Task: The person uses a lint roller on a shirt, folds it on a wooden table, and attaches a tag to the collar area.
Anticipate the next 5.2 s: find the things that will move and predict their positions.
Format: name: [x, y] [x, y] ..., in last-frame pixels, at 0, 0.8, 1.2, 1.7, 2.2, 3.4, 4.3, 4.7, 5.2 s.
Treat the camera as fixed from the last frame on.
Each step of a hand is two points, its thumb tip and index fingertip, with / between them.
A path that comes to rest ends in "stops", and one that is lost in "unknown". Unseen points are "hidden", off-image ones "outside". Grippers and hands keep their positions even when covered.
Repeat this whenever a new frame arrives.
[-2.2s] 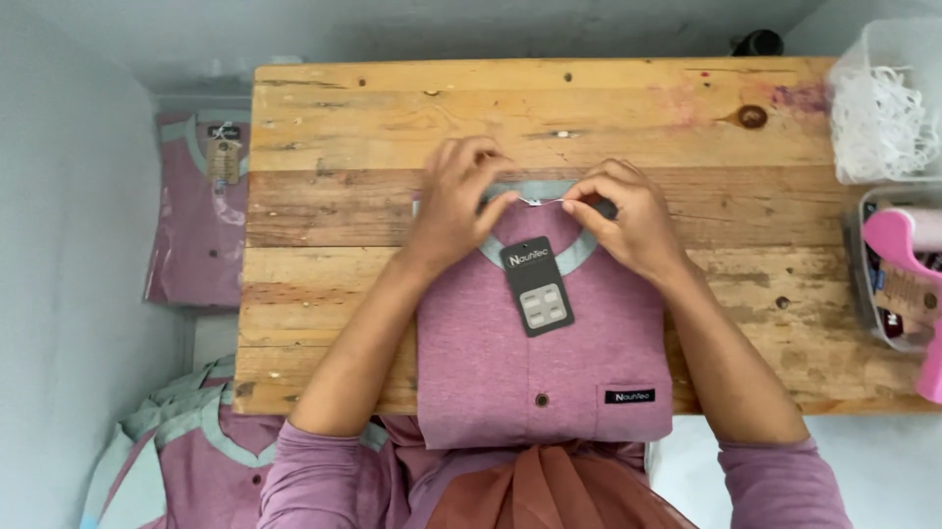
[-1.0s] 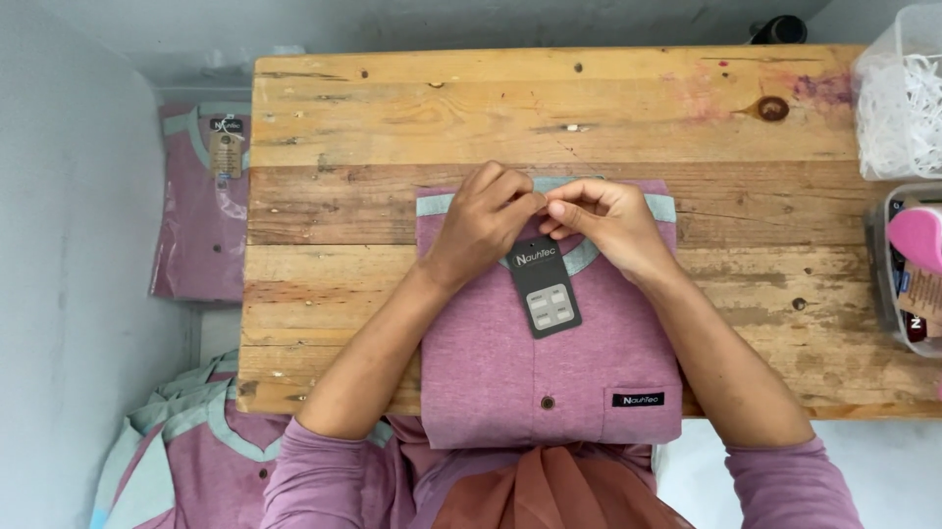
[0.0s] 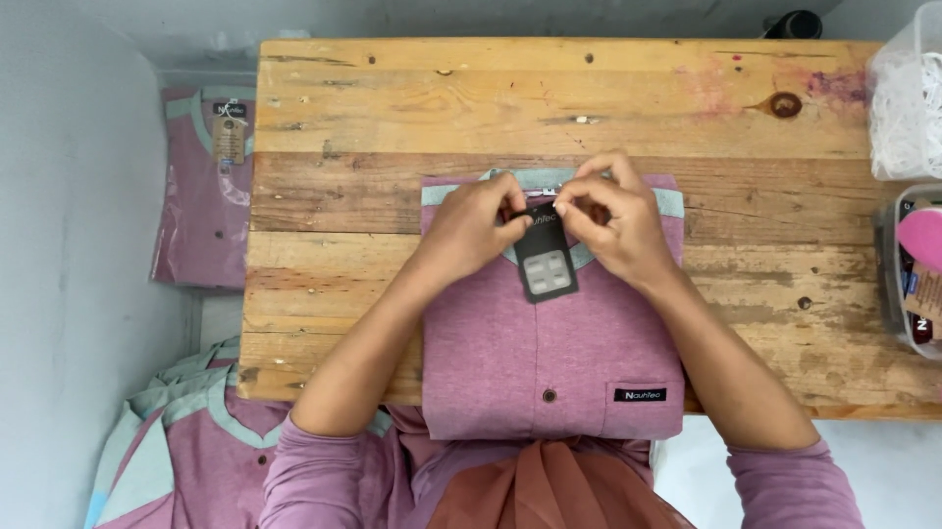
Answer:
black and brown hang tag: [545, 254] [554, 255] [556, 255] [561, 256] [598, 215] [584, 219] [580, 212] [592, 226] [543, 244]
white tag string: [546, 193] [549, 195] [551, 196] [552, 197] [555, 201] [551, 194] [555, 155] [547, 184] [546, 175]
left hand: [530, 228]/[516, 215] [545, 206]/[544, 197] [547, 201]/[550, 197] [543, 213]/[546, 197] [541, 214]/[533, 193] [509, 202]/[500, 207] [550, 163]/[553, 126] [551, 171]/[550, 139] [548, 173]/[546, 150]
right hand: [565, 199]/[565, 197] [557, 204]/[558, 206] [561, 203]/[556, 203] [559, 206]/[556, 207] [601, 211]/[599, 204] [605, 182]/[598, 195] [519, 258]/[513, 233] [593, 242]/[618, 208] [515, 295]/[517, 221]

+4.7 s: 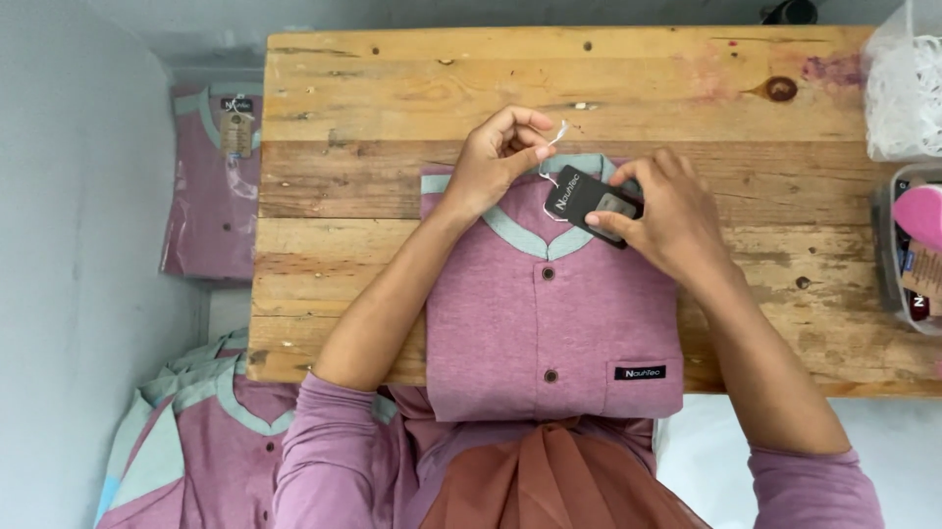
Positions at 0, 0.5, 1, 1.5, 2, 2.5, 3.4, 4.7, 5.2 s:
black and brown hang tag: [592, 206] [544, 223] [494, 241] [493, 241] [523, 228] [526, 226] [526, 227] [523, 214] [522, 216]
white tag string: [548, 165] [527, 158] [536, 159] [532, 171] [556, 162] [585, 146] [598, 171] [554, 150] [550, 151]
left hand: [551, 152]/[550, 120] [548, 152]/[545, 130] [548, 155]/[549, 136] [554, 157]/[551, 139] [561, 176]/[565, 134] [568, 178]/[561, 125] [545, 198]/[550, 197] [540, 158]/[552, 133] [539, 171]/[531, 167]
right hand: [593, 222]/[618, 188] [517, 266]/[518, 197] [542, 212]/[528, 197] [538, 208]/[543, 221] [574, 159]/[581, 160] [595, 154]/[591, 142] [592, 169]/[603, 168] [538, 165]/[575, 128] [550, 164]/[565, 155]

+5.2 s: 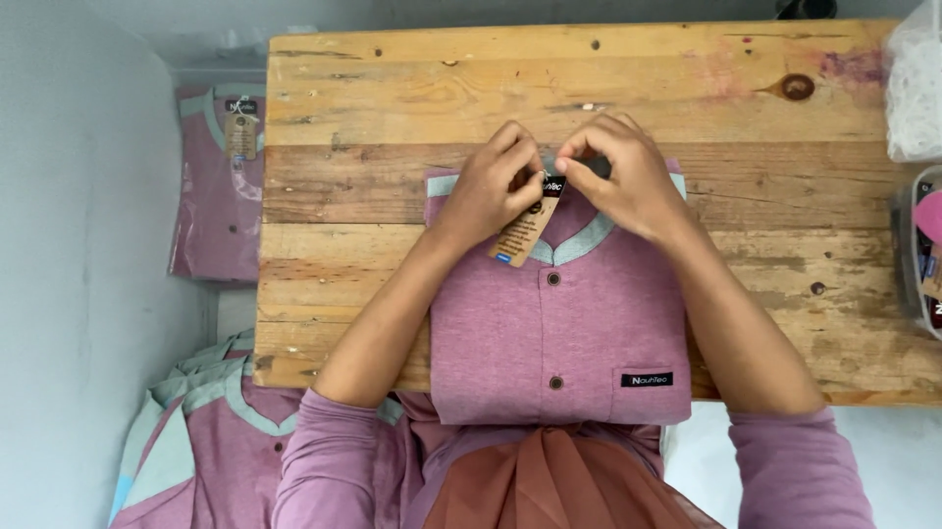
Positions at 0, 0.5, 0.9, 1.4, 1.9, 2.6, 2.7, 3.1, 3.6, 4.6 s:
folded pink shirt with grey collar: [558, 292] [558, 292] [558, 292] [558, 292] [558, 292] [558, 292] [558, 292] [558, 292] [558, 288] [553, 222]
black and brown hang tag: [525, 222] [545, 227] [540, 232] [545, 233] [545, 231] [553, 231] [553, 231] [553, 231] [553, 212] [550, 135]
white tag string: [551, 166] [549, 173] [548, 175] [549, 182] [539, 181] [543, 196] [543, 196] [543, 196] [525, 180] [514, 92]
left hand: [543, 175]/[535, 172] [543, 174]/[534, 174] [543, 179]/[536, 180] [542, 183]/[540, 186] [539, 177]/[537, 178] [548, 192]/[545, 170] [525, 179]/[531, 148] [442, 215]/[436, 168] [447, 167]/[428, 159] [513, 312]/[485, 252]
right hand: [554, 168]/[569, 159] [553, 177]/[553, 177] [549, 178]/[556, 177] [555, 180]/[556, 177] [553, 170]/[556, 178] [609, 138]/[606, 127] [605, 156]/[602, 149] [647, 272]/[633, 234] [648, 187]/[681, 157] [686, 334]/[714, 290]

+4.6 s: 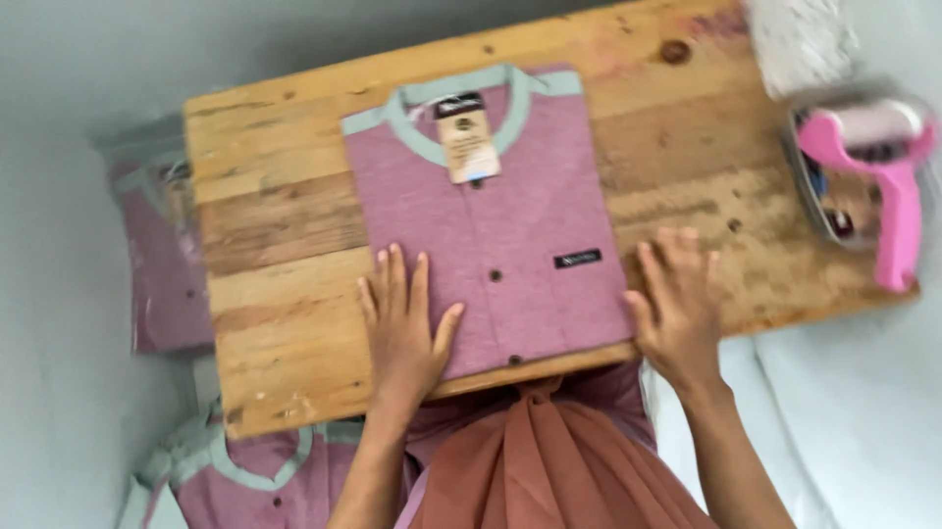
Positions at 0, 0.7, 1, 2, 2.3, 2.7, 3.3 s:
clear plastic bag: hidden hidden hidden hidden [703, 442] [700, 427] [590, 388]
left hand: [462, 307]/[423, 257] [463, 314]/[449, 270] [464, 317]/[449, 274] [463, 305]/[450, 266] [463, 315]/[446, 270] [446, 335]/[446, 312] [500, 431]/[532, 391]
right hand: [625, 292]/[640, 246] [659, 438]/[674, 411] [666, 443]/[658, 428] [666, 338]/[680, 308] [621, 390]/[671, 341] [650, 391]/[675, 345] [504, 464]/[483, 480]

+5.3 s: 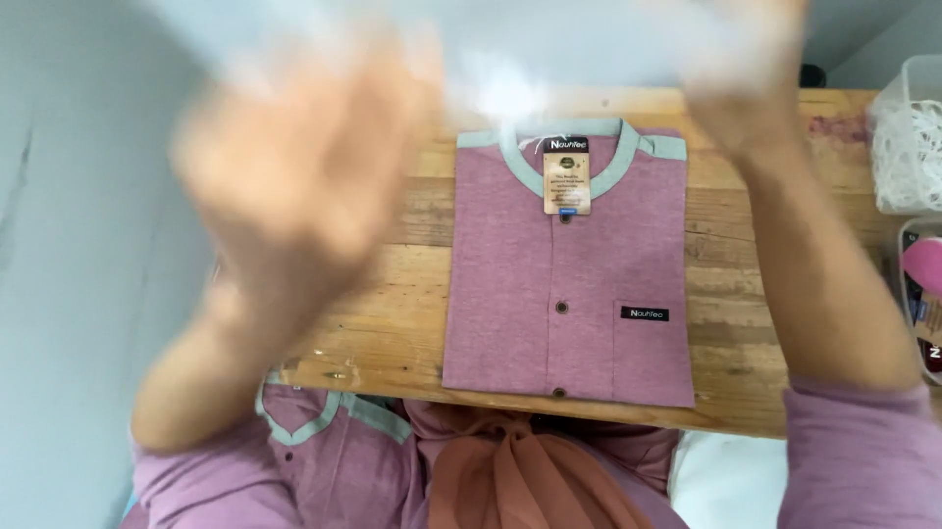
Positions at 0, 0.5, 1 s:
clear plastic bag: [493, 44] [524, 208] [514, 195]
left hand: [373, 128]/[396, 110] [493, 339]/[503, 299] [499, 319]/[468, 299]

